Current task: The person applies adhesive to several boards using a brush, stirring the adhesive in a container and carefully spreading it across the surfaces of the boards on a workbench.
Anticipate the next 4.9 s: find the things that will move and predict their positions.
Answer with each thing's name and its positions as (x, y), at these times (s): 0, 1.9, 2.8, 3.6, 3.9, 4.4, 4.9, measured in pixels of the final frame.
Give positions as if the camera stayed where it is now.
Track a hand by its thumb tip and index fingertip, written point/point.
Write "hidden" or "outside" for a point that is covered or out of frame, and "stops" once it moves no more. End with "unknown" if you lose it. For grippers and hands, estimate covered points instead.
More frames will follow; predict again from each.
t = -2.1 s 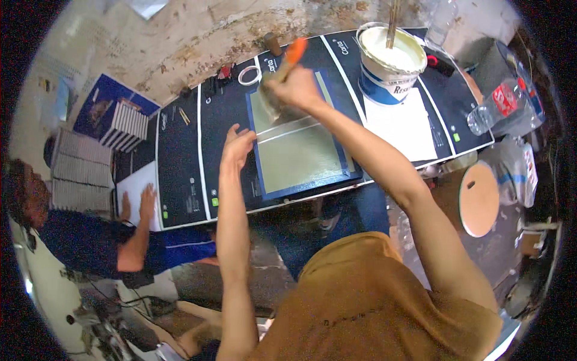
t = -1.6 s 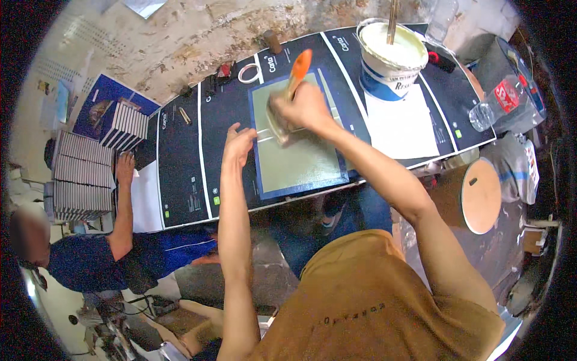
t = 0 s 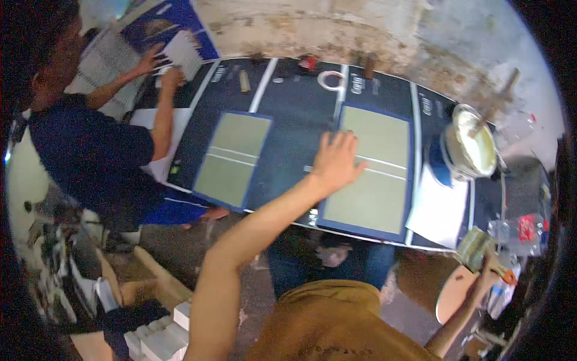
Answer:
wide brush with orange-tipped handle: (484, 257) (474, 232) (483, 230) (480, 231) hidden hidden hidden
left hand: (365, 164)/(352, 138) (373, 168)/(367, 153) (372, 162)/(378, 149) (380, 155)/(383, 146) (383, 155)/(387, 143) (390, 156)/(391, 132) (388, 167)/(385, 133)
right hand: (487, 257)/(490, 251) (494, 237)/(494, 233) (494, 232)/(494, 227) (497, 228)/(496, 223) unknown

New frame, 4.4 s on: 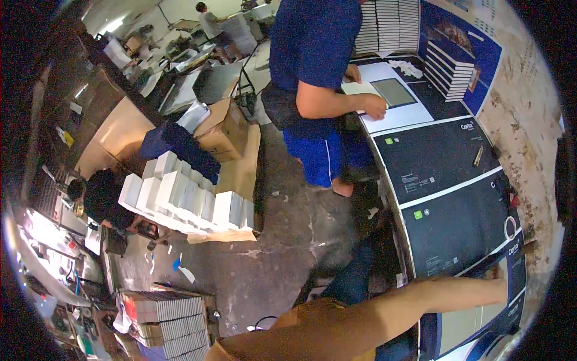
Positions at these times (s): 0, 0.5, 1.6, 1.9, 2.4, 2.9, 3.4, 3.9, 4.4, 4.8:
left hand: (478, 310)/(492, 299) (468, 314)/(489, 294) (471, 309)/(485, 282) (471, 311)/(486, 286) (492, 327)/(509, 302) (500, 307)/(504, 298) (522, 266)/(521, 247) (424, 310)/(440, 290) (426, 301)/(433, 288) (424, 292)/(424, 284)

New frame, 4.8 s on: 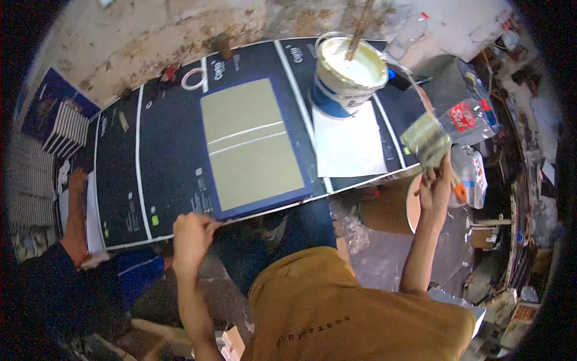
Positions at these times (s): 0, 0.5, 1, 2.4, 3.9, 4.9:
wide brush with orange-tipped handle: (435, 155) (372, 46) (372, 39) (283, 79) (397, 117) (248, 66)
left hand: (219, 225)/(212, 224) (188, 273)/(187, 267) (197, 272)/(197, 272) (210, 174)/(231, 166) (209, 169)/(227, 164) (205, 171)/(226, 171)
right hand: (445, 158)/(438, 151) (371, 39)/(378, 47) (367, 29)/(375, 35) (271, 73)/(280, 68) (405, 102)/(402, 94) (243, 57)/(249, 56)

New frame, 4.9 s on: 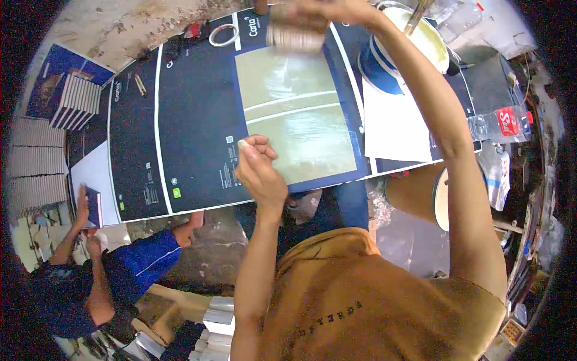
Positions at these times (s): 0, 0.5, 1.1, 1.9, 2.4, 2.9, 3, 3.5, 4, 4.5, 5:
wide brush with orange-tipped handle: (298, 23) (250, 28) (284, 32) (277, 67) (297, 84) (361, 76) (330, 84) (341, 123) (364, 169) (385, 172) (405, 165)
left hand: (242, 143)/(265, 143) (241, 143)/(265, 142) (240, 142)/(265, 140) (227, 149)/(261, 144) (230, 143)/(262, 144) (233, 140)/(263, 142) (235, 138)/(262, 141) (207, 165)/(246, 145) (210, 163)/(247, 145) (216, 155)/(255, 143) (232, 141)/(261, 140)
right hand: (292, 11)/(298, 12) (240, 43)/(241, 30) (271, 33)/(281, 24) (274, 91)/(274, 80) (297, 108)/(290, 96) (356, 99)/(342, 88) (333, 100)/(317, 91) (332, 144)/(317, 132) (358, 179)/(346, 166) (374, 187)/(353, 163) (402, 183)/(386, 164)

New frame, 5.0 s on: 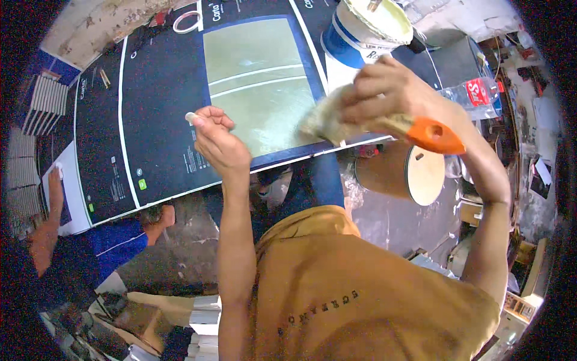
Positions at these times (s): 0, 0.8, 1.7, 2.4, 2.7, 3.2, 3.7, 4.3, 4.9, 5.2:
wide brush with orange-tipped handle: (374, 123) outside (262, 7) outside (464, 84) (460, 103) (209, 62) (212, 173) (229, 62) (250, 176)
left hand: (194, 116)/(223, 115) (202, 113)/(227, 115) (210, 113)/(226, 119) (195, 102)/(216, 110) (307, 27)/(274, 4) (295, 7)/outside outside/(230, 31) outside/(240, 27) outside/(246, 14) outside/(247, 7)
right hand: (373, 141)/(354, 124) outside outside outside (479, 90)/(472, 77) (468, 112)/(464, 100) (215, 72)/(203, 66) (218, 142)/(194, 140) (233, 86)/(221, 69) (253, 170)/(231, 161)

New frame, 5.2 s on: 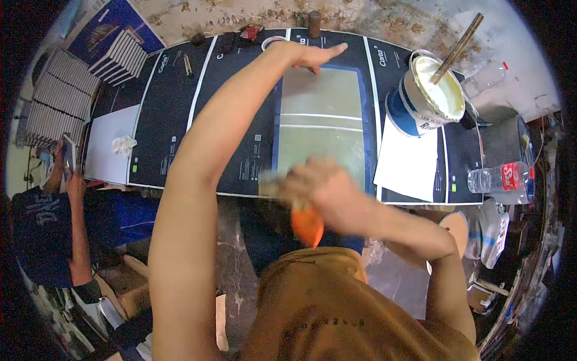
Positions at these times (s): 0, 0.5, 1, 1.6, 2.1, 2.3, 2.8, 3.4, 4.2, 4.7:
wide brush with orange-tipped handle: (296, 200) (303, 177) (282, 241) (290, 171) (285, 139) (304, 255) (343, 222) (338, 145) (395, 210) (431, 205)
left hand: (348, 53)/(330, 51) (347, 52)/(327, 51) (346, 51)/(318, 60) (346, 51)/(323, 54) (346, 52)/(327, 51) (340, 52)/(320, 50) (342, 51)/(322, 49) (343, 49)/(329, 43) (336, 49)/(319, 47) (334, 66)/(310, 68)
right hand: (300, 196)/(285, 183) (315, 184)/(300, 168) (291, 233)/(277, 223) (301, 178)/(292, 160) (296, 150)/(287, 137) (310, 241)/(296, 232) (347, 217)/(333, 206) (342, 155)/(329, 145) (392, 207)/(380, 196) (418, 219)/(413, 207)

